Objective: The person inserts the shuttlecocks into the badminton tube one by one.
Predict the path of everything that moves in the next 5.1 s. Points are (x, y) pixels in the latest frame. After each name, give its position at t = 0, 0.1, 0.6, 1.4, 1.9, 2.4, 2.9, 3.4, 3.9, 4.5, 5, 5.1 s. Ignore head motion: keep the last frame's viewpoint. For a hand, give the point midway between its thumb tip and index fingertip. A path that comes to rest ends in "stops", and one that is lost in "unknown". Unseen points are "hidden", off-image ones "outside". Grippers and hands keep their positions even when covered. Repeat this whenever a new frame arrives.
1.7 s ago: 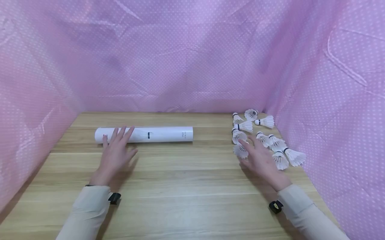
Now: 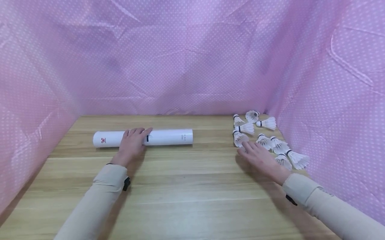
white badminton tube: (143, 138) (143, 138) (142, 139) (142, 142) (146, 144) (155, 145) (158, 146) (160, 147) (160, 146) (158, 147) (154, 146) (152, 145)
white feather shuttlecock: (242, 153) (243, 153) (252, 153) (248, 149) (229, 141) (219, 142) (217, 146) (217, 146) (217, 145) (214, 147) (209, 144) (207, 143)
left hand: (145, 138) (144, 137) (142, 139) (141, 144) (145, 146) (153, 148) (156, 148) (159, 149) (159, 149) (157, 149) (153, 148) (152, 147)
right hand: (245, 153) (245, 153) (251, 153) (250, 149) (235, 141) (223, 142) (219, 146) (217, 147) (215, 145) (218, 146) (234, 140) (236, 139)

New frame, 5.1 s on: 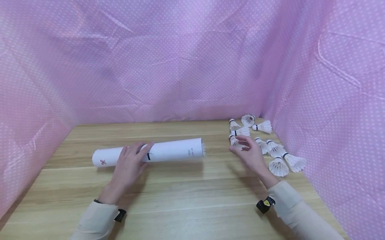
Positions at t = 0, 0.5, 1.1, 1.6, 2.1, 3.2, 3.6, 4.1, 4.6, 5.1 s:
white badminton tube: (148, 153) (145, 150) (145, 148) (146, 147) (144, 147) (144, 146) (144, 145) (146, 146) stops
white feather shuttlecock: (203, 149) (200, 143) (199, 140) (199, 140) (197, 137) (197, 136) (198, 138) hidden hidden hidden
white feather shuttlecock: (236, 141) (236, 141) (236, 141) (236, 140) (233, 140) (223, 135) (215, 137) (206, 138) (203, 139) (203, 139)
left hand: (147, 155) (144, 152) (145, 150) (145, 149) (142, 149) (142, 148) (143, 148) (145, 148) stops
right hand: (232, 143) (234, 141) (233, 142) (235, 141) (236, 139) (231, 133) (223, 135) (211, 135) (205, 135) (203, 136)

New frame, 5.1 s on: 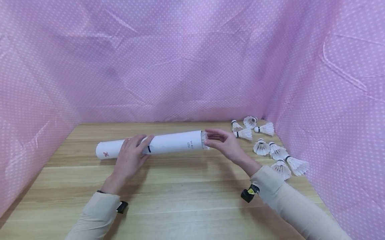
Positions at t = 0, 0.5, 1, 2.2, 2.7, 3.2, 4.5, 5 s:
white feather shuttlecock: (281, 169) (281, 169) (281, 169) (281, 169) (281, 169) (281, 169) (257, 162) (234, 157)
right hand: (205, 137) (205, 137) (205, 136) (224, 140) (249, 147) (269, 155) (251, 160) (228, 156)

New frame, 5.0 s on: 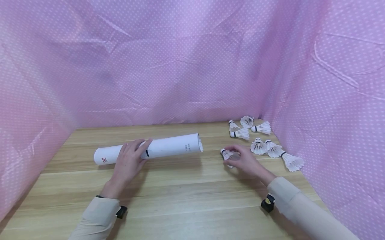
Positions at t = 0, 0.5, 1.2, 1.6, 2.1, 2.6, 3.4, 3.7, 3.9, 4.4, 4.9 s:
white feather shuttlecock: (229, 157) (227, 153) (229, 153) (229, 153) (229, 148) (222, 140) (211, 143) (208, 144) stops
right hand: (224, 156) (226, 152) (231, 154) (229, 154) (231, 148) (229, 140) (215, 140) (210, 141) (208, 142) stops

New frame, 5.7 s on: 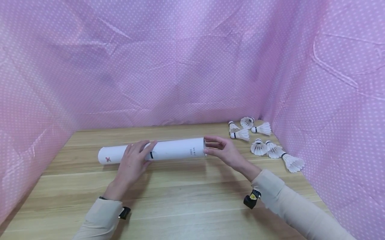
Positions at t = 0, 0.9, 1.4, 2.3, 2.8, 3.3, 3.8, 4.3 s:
right hand: (203, 145) (237, 148) (283, 147) (295, 158) (290, 158) (290, 159) (294, 161) (299, 157)

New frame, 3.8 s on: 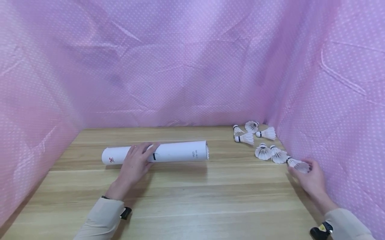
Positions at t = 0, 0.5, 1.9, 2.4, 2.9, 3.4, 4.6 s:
white feather shuttlecock: (298, 165) (297, 162) (229, 150) (216, 152) stops
right hand: (299, 165) (304, 162) (237, 147) (217, 148) (216, 147) (213, 149) (212, 149)

